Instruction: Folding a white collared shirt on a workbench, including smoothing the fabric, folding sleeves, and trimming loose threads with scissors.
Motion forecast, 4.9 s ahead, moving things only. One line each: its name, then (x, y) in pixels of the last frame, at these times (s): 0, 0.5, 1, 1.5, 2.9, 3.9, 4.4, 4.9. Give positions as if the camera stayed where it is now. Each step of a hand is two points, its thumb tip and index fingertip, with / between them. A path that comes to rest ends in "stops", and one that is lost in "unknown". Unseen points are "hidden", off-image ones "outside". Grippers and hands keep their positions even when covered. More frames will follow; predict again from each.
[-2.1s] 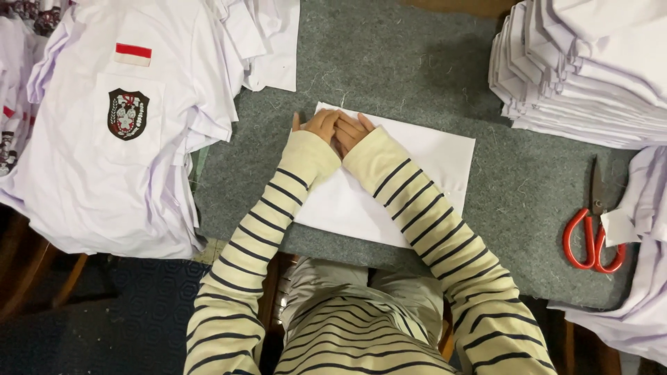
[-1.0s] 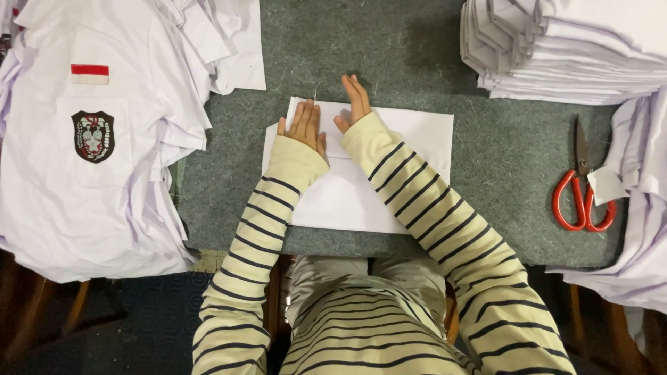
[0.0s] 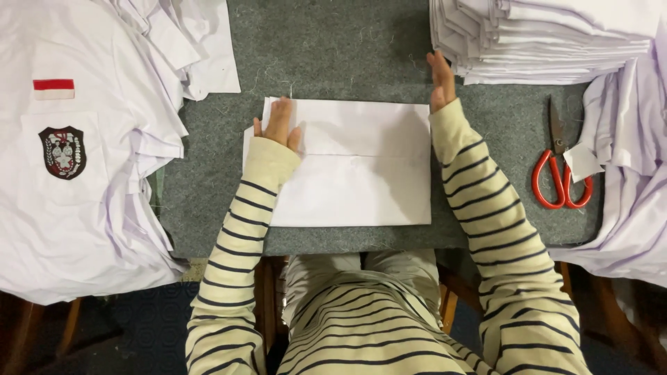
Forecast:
left hand: (296, 129)/(288, 103) (276, 174)/(267, 170) (278, 165)/(271, 168) (278, 161)/(266, 163) (260, 202)/(258, 198) (324, 166)/(312, 137) stops
right hand: (440, 91)/(440, 53) (410, 167)/(407, 153) (345, 165)/(341, 151) (339, 160)/(341, 153) (339, 161)/(339, 156) (337, 160)/(334, 149) (371, 204)/(389, 164) (420, 186)/(434, 157)

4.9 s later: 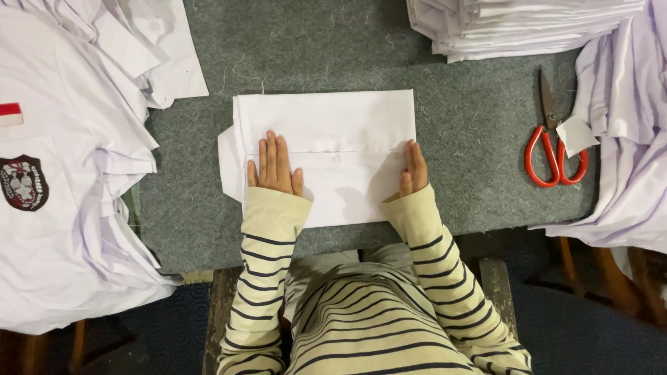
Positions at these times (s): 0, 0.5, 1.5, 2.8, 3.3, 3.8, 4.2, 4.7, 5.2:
folded white collared shirt: (321, 158) (321, 158) (321, 158) (325, 163) (337, 79) (328, 45) (348, 113) (356, 130) (360, 157)
left hand: (299, 170)/(281, 138) (294, 130)/(285, 102) (291, 133)/(273, 103) (243, 256)/(259, 225) (297, 236)/(311, 213) (305, 234)/(317, 216) (316, 219)/(318, 209) (320, 208)/(322, 210) (301, 168)/(294, 154)
right hand: (406, 177)/(419, 144) (385, 126)/(400, 94) (363, 119)/(396, 89) (402, 138)/(414, 138) outside (372, 117)/(353, 109) (386, 199)/(374, 183) (418, 208)/(412, 205) (418, 132)/(427, 119)

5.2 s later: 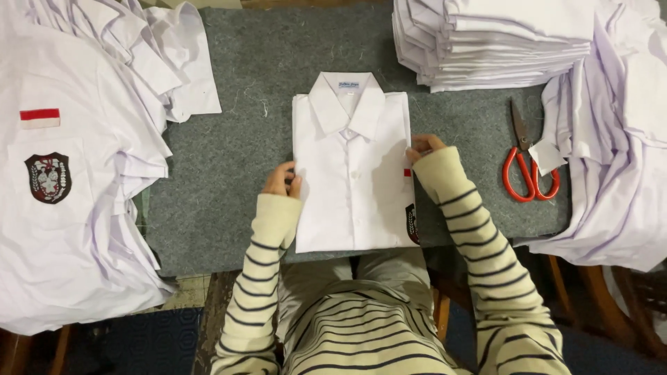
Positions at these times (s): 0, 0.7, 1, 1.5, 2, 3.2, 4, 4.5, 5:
left hand: (299, 177)/(293, 165) (302, 111)/(290, 95) (304, 112)/(292, 101) (300, 94)/(292, 93) (299, 101)/(295, 91) (305, 90)/(301, 93) (301, 83)/(299, 87) (302, 88)/(295, 97) (299, 89)/(292, 96)
right hand: (406, 152)/(414, 141) (389, 102)/(400, 98) (391, 104)/(402, 99) (323, 79)/(335, 82) (326, 87)/(332, 88) (329, 86)/(332, 87) stops

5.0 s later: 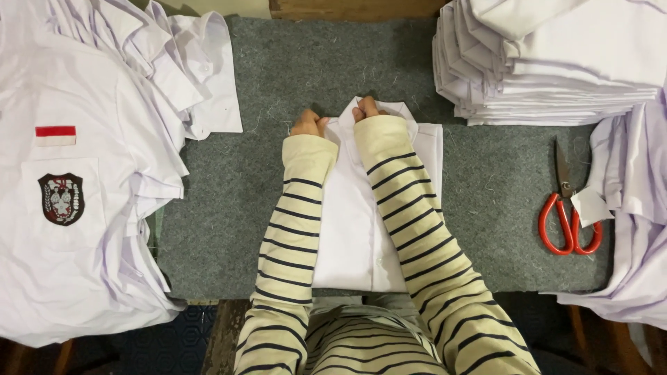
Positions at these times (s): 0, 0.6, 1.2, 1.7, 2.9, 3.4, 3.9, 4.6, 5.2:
left hand: (326, 118)/(318, 124) (329, 213)/(312, 212) (317, 281)/(301, 271) (340, 294)/(339, 282) (357, 259)/(346, 226) (332, 321)/(327, 306) (363, 195)/(372, 187) (366, 193)/(370, 173) (364, 191)/(372, 170)
right hand: (356, 110)/(361, 112) (332, 135)/(334, 129) (329, 133)/(333, 127) (330, 128)/(332, 123) (331, 127)/(333, 123) (331, 128)/(332, 125) (335, 288)/(346, 239) (338, 307)/(339, 261) (338, 309)/(338, 260)

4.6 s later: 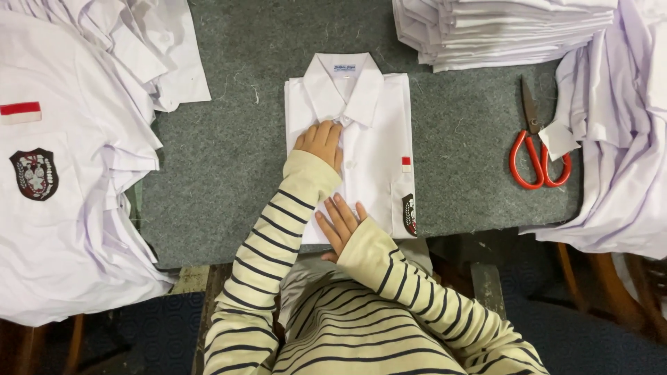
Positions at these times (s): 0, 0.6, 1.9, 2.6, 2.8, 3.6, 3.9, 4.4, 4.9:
left hand: (339, 149)/(341, 129) (336, 147)/(342, 125) (365, 160)/(377, 132) (380, 70)/(364, 69) (377, 66)/(365, 70) stops
right hand: (321, 260)/(317, 215) (321, 263)/(315, 214) (388, 118)/(392, 104) (392, 86)/(403, 83) (396, 83)/(405, 80) (401, 82)/(406, 83) (393, 85)/(402, 82) (396, 87)/(407, 83) (394, 92)/(403, 81)

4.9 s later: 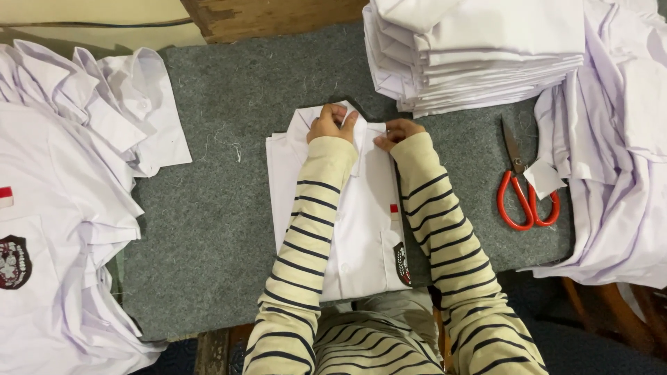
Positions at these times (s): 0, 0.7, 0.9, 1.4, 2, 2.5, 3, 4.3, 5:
left hand: (356, 114)/(344, 117) (277, 120)/(272, 122) (281, 137)/(266, 138) (276, 133)/(268, 137) (362, 239)/(362, 206) (384, 276)/(382, 242) (385, 293)/(400, 261) (356, 218)/(359, 186) (331, 267)/(315, 237)
right hand: (376, 140)/(385, 127) (382, 118)/(387, 130) (376, 118)/(387, 130) (376, 122)/(389, 120) (362, 191)/(359, 166) (360, 187)/(350, 167) (356, 160)/(365, 127) (356, 292)/(364, 249) (286, 220)/(283, 194)

